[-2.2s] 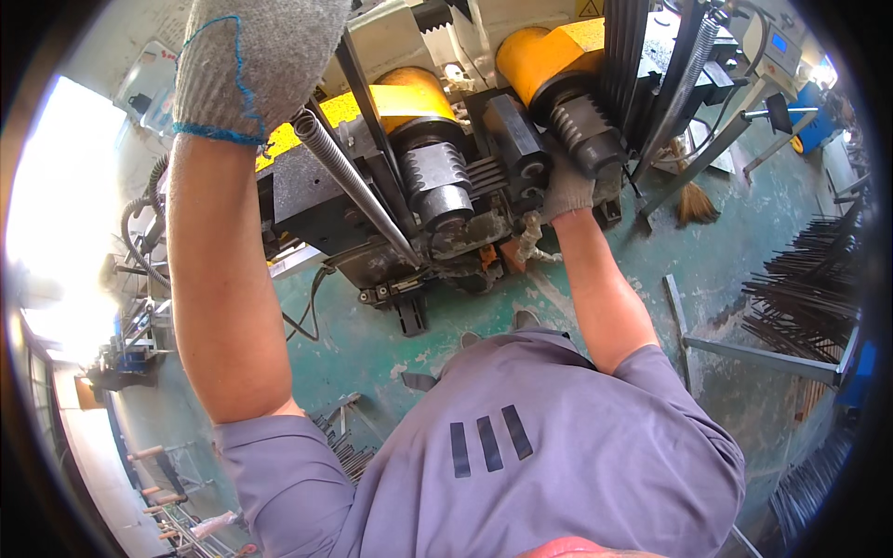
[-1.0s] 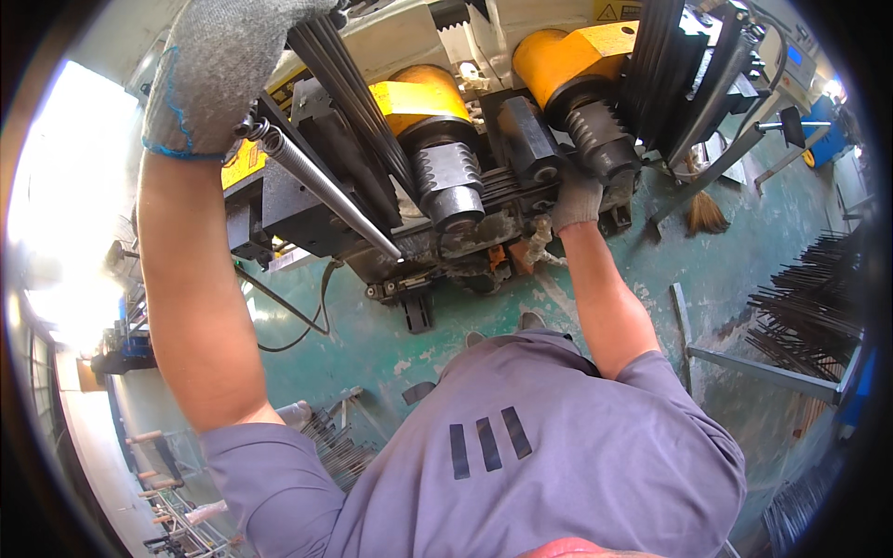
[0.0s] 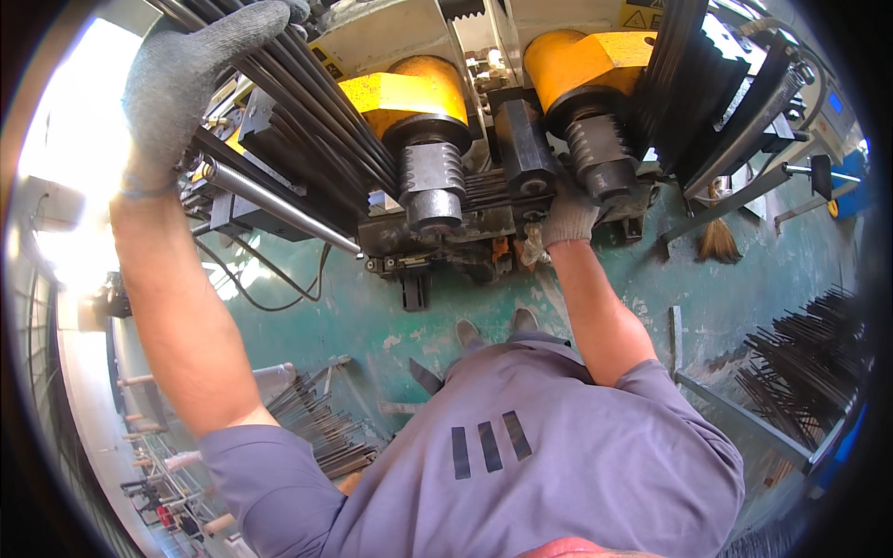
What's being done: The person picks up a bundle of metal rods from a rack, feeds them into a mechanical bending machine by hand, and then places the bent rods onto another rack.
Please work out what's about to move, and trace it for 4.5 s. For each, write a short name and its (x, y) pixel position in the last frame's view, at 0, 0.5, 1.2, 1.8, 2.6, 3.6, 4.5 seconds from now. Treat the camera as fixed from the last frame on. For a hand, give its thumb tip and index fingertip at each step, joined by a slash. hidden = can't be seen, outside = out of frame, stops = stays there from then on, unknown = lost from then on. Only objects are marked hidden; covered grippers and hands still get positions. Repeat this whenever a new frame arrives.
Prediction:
bundle of metal rods: (488, 190) (490, 217) (386, 485) outside hidden hidden hidden
left hand: (282, 9)/outside (253, 30)/(236, 25) outside outside outside (292, 526)/(285, 524) (289, 512)/(282, 509)
right hand: (554, 164)/(556, 155) (565, 188)/(576, 172) (362, 373)/(360, 351) outside outside (349, 448)/(350, 444) (327, 456)/(335, 456)

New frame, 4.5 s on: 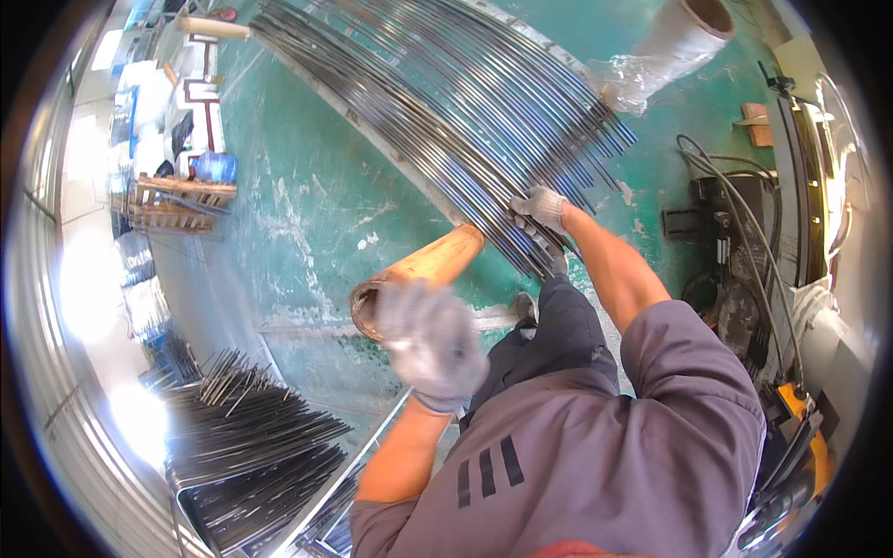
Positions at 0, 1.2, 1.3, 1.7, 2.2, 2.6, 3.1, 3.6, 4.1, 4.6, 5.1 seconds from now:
bundle of metal rods: (426, 139) (612, 376) (649, 385) (741, 458) (776, 468) (788, 445) (784, 432) (787, 435) (797, 476) (812, 459) hidden
left hand: (457, 311)/(460, 303) (624, 338)/(630, 336) (693, 364)/(695, 363) (808, 442)/(815, 426) unknown
right hand: (508, 201)/(516, 218) (655, 509)/(660, 508) (658, 495)/(663, 493) (705, 505)/(708, 498) (740, 509)/(744, 502) (764, 481)/(764, 476) (756, 457)/(757, 454) (768, 464)/(767, 458) (751, 471)/(750, 459) (728, 444)/(723, 437) (674, 434)/(668, 433)

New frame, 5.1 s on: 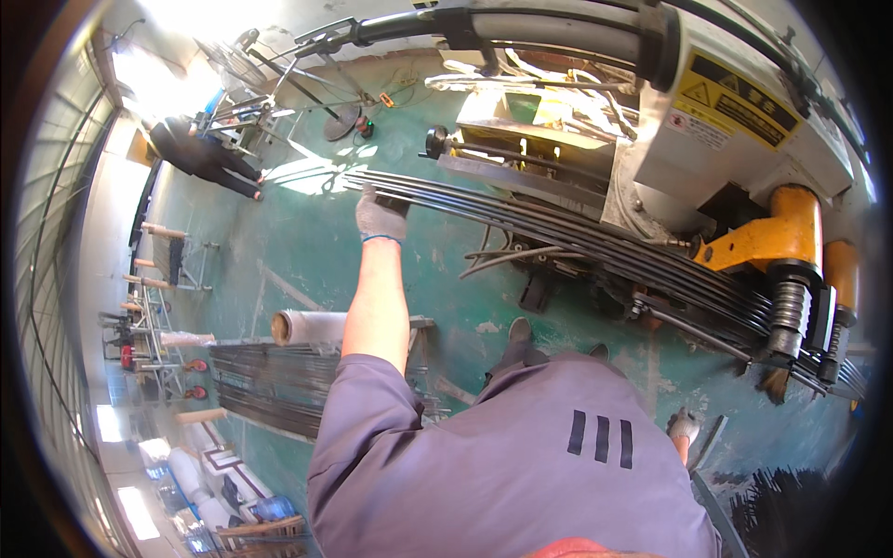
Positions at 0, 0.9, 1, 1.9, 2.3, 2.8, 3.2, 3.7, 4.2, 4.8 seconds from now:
bundle of metal rods: (663, 268) (610, 247) (613, 248) (712, 283) (712, 283) (712, 283) (778, 307) (788, 320) (788, 320) (783, 313)
left hand: (363, 182)/(382, 177) (372, 177)/(379, 171) (358, 178)/(366, 174) (513, 263)/(533, 262) (511, 276)/(523, 262) (516, 263)/(537, 272) (531, 208)/(554, 198) (640, 107)/(616, 95) unknown
right hand: (683, 405)/(678, 411) (651, 408)/(646, 415) (646, 409)/(643, 415) (684, 387)/(686, 389) (669, 402)/(667, 405) (674, 418)/(671, 421) (770, 364)/(770, 353) (805, 350)/(802, 334) (812, 319)/(812, 308) (810, 310)/(813, 303)

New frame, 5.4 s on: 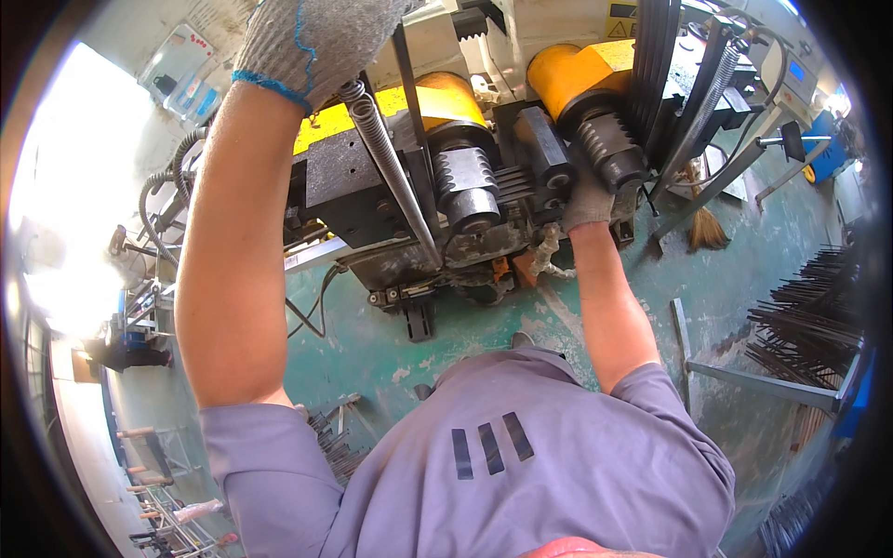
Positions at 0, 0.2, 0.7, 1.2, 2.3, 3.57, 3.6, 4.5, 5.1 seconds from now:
bundle of metal rods: (512, 184) (512, 184) (511, 183) (513, 193) (511, 194) outside outside hidden hidden
left hand: outside outside outside outside (377, 5)/(359, 15) outside outside outside outside
right hand: (574, 150)/(583, 140) (575, 148)/(582, 138) (575, 147)/(581, 138) (567, 168)/(567, 153) (566, 174)/(564, 162) outside outside outside (389, 488)/(386, 483)

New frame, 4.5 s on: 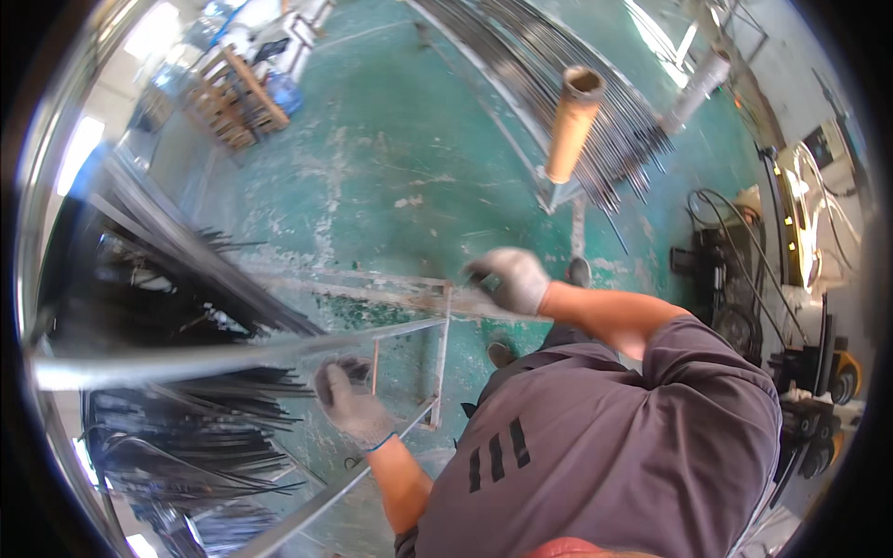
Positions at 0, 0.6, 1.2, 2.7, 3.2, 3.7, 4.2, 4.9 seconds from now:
bundle of metal rods: hidden (548, 91) (550, 89) (789, 289) (838, 346) (829, 346) (829, 355) (851, 346)
left hand: (331, 373)/(331, 360) (571, 172)/(569, 172) (590, 170)/(585, 172) (778, 201)/(777, 202) (831, 186)/(831, 187) (818, 213)/(818, 229) stops
right hand: (474, 279)/(467, 266) (582, 184)/(588, 182) (587, 182)/(595, 188) (729, 435)/(728, 429) (775, 447)/(774, 447) (800, 406)/(798, 406) (792, 415)/(789, 410) (759, 421)/(754, 414)

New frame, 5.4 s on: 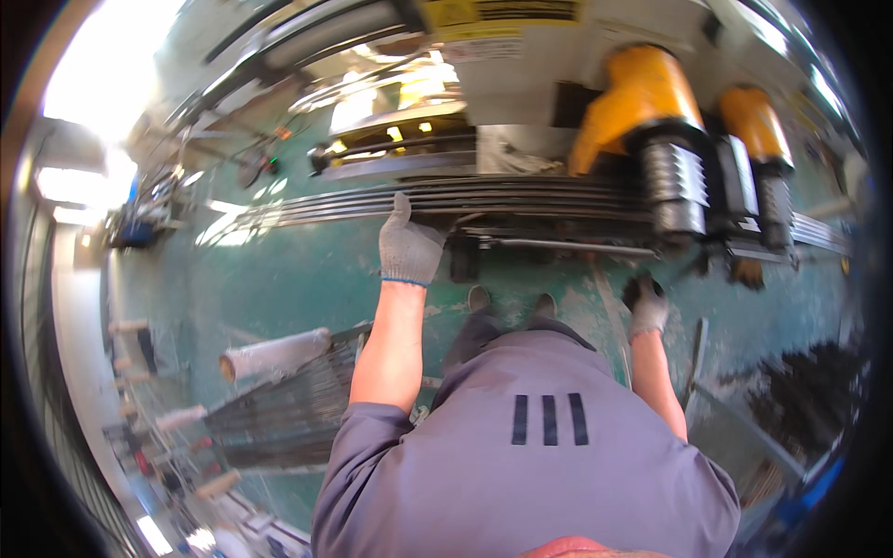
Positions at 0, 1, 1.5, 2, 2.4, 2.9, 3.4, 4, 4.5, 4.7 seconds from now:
bundle of metal rods: (572, 195) (343, 210) (308, 219) (341, 207) (541, 191) (616, 195) (616, 195) (616, 195) (695, 198) (703, 205)
left hand: (397, 195)/(425, 179) (235, 225)/(250, 215) (243, 218)/(254, 206) (239, 213)/(258, 210) (235, 233)/(250, 218) (455, 249)/(461, 244) (431, 231)/(449, 227) (375, 206)/(407, 195) (323, 151)/(344, 128) (312, 67)/(305, 62)
right hand: (645, 273)/(639, 278) (611, 351)/(603, 357) (591, 332)/(587, 335) (594, 343)/(589, 351) (593, 319)/(593, 324) (629, 298)/(631, 305) (629, 335)/(630, 340) (698, 246)/(705, 235) (727, 215)/(716, 201) (725, 210)/(716, 196)

